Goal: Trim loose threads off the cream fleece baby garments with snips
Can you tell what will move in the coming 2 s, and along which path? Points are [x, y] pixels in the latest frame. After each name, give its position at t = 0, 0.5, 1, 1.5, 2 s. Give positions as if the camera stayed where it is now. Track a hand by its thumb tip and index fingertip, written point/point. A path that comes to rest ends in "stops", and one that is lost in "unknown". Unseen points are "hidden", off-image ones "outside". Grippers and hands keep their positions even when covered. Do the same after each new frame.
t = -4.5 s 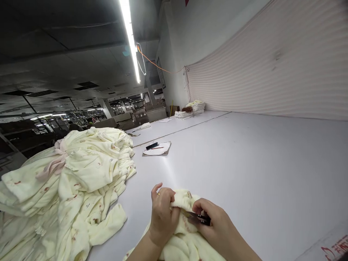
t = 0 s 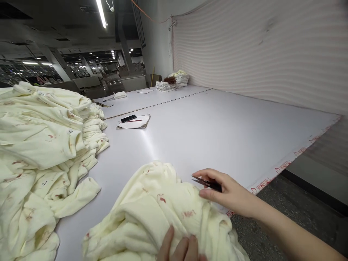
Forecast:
cream fleece baby garment: hidden [158, 207] [145, 214] [143, 216] [145, 211]
black thread snips: [208, 183] [201, 183] [153, 164] [169, 165] [169, 179]
right hand: [198, 190]/[192, 178] [186, 185]/[187, 192] [148, 170]/[150, 169] [164, 177]/[166, 174] [167, 179]/[168, 182]

